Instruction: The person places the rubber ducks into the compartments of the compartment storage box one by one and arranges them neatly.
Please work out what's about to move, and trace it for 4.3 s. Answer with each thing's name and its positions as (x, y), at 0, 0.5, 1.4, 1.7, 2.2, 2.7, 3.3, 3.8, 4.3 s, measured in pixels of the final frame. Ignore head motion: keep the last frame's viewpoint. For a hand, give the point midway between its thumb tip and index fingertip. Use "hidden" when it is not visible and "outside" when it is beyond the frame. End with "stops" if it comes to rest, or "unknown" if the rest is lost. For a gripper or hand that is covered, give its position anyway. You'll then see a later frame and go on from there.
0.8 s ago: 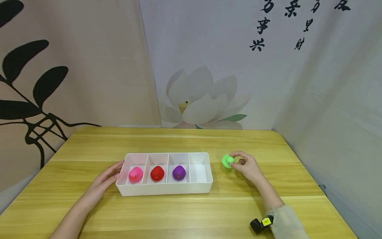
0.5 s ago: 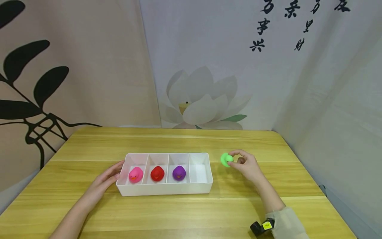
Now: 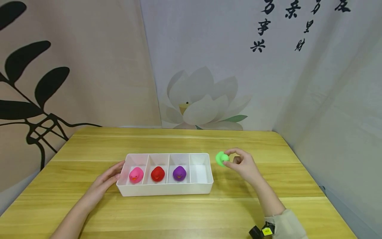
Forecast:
green rubber duck: (222, 159) (214, 159) (201, 165) (200, 168) (200, 170) (198, 172) stops
right hand: (220, 158) (210, 158) (197, 165) (196, 167) (195, 169) (194, 171) (194, 172) (194, 173) (195, 170)

